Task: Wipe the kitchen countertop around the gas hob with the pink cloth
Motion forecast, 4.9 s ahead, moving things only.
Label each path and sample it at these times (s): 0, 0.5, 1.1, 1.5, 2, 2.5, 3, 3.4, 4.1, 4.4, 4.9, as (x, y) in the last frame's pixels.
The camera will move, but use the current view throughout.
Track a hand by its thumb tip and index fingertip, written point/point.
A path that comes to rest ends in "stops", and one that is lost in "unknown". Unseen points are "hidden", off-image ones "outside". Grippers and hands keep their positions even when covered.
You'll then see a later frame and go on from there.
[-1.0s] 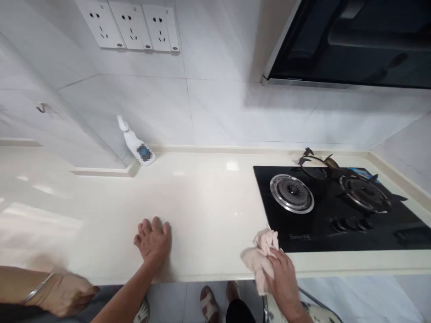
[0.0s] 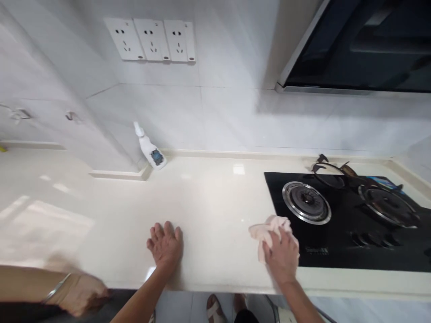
pink cloth: (272, 236) (220, 239) (231, 241) (230, 240) (233, 244) (234, 242) (205, 257) (140, 254) (203, 258) (171, 218) (240, 226)
left hand: (175, 229)/(166, 225) (175, 232)/(167, 226) (175, 233)/(167, 226) (173, 234)/(165, 228) (173, 235)/(165, 230) (232, 239)/(229, 221) (216, 257)/(212, 236) (149, 235)/(139, 230) (211, 262)/(207, 236) (196, 215)/(189, 209) (249, 235)/(249, 216)
right hand: (265, 241)/(269, 233) (226, 236)/(222, 227) (251, 231)/(252, 222) (233, 244)/(229, 231) (257, 213)/(251, 209) (262, 202)/(265, 195) stops

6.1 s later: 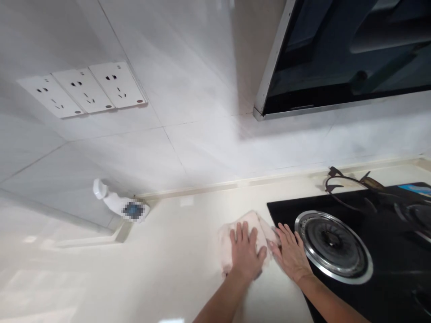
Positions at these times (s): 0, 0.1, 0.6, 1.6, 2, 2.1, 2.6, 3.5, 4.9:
pink cloth: (245, 243) (247, 258) (247, 268) (256, 265) (258, 263) (251, 268) (288, 209) hidden (262, 196)
left hand: (264, 249)/(255, 229) (268, 266)/(260, 242) (206, 271)/(205, 255) (204, 273)/(200, 258) stops
right hand: (272, 242)/(274, 229) (271, 242)/(274, 230) (271, 243)/(273, 231) (279, 252)/(278, 255) (253, 275)/(249, 248) (246, 281)/(240, 256) (277, 209)/(279, 201) unknown

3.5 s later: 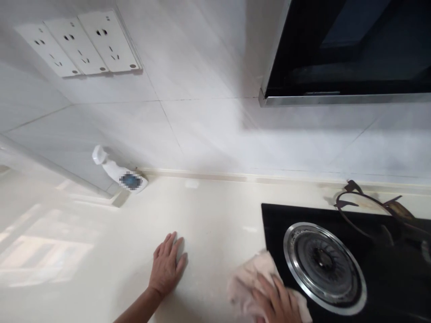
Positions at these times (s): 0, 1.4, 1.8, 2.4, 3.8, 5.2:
pink cloth: hidden (258, 195) (303, 202) (237, 232) (255, 209) (220, 284)

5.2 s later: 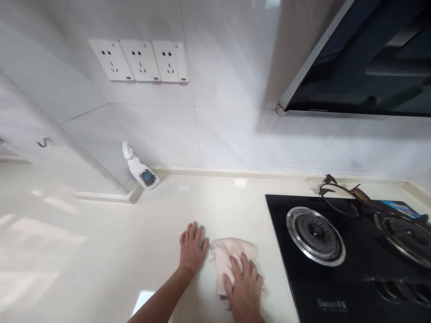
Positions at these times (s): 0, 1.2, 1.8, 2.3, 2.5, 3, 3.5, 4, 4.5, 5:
pink cloth: (236, 265) hidden (232, 190) (190, 190) (183, 189) (238, 228) (194, 240) (226, 211) (250, 206) (249, 206)
right hand: (227, 275)/(230, 261) (274, 216)/(279, 209) stops

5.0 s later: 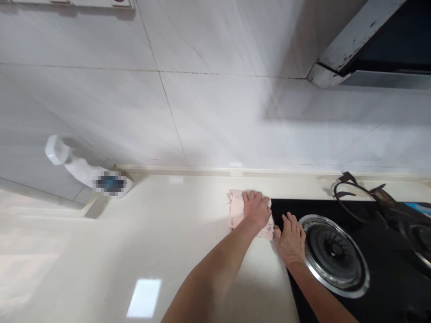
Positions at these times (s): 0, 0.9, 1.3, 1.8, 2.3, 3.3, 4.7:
pink cloth: (249, 214) (250, 214) (250, 214) (249, 214) (249, 220) (245, 257) (232, 277)
left hand: (268, 207)/(268, 202) (266, 202)/(268, 201) (268, 204)/(269, 206) (267, 200)/(268, 203) (270, 211)/(271, 215) (261, 239)/(257, 239) (223, 223)/(228, 234)

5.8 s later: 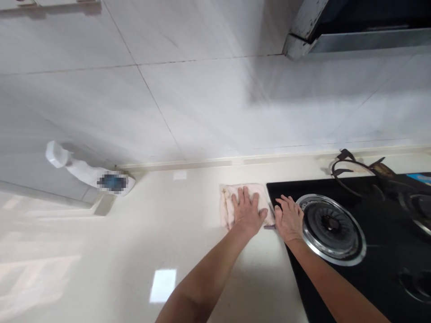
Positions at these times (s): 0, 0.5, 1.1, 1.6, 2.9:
pink cloth: (245, 206) (259, 251) (250, 241) (234, 187) (208, 274)
left hand: (265, 211)/(255, 195) (287, 265)/(277, 236) (275, 258)/(269, 230) (248, 190)/(244, 177) (227, 293)/(221, 263)

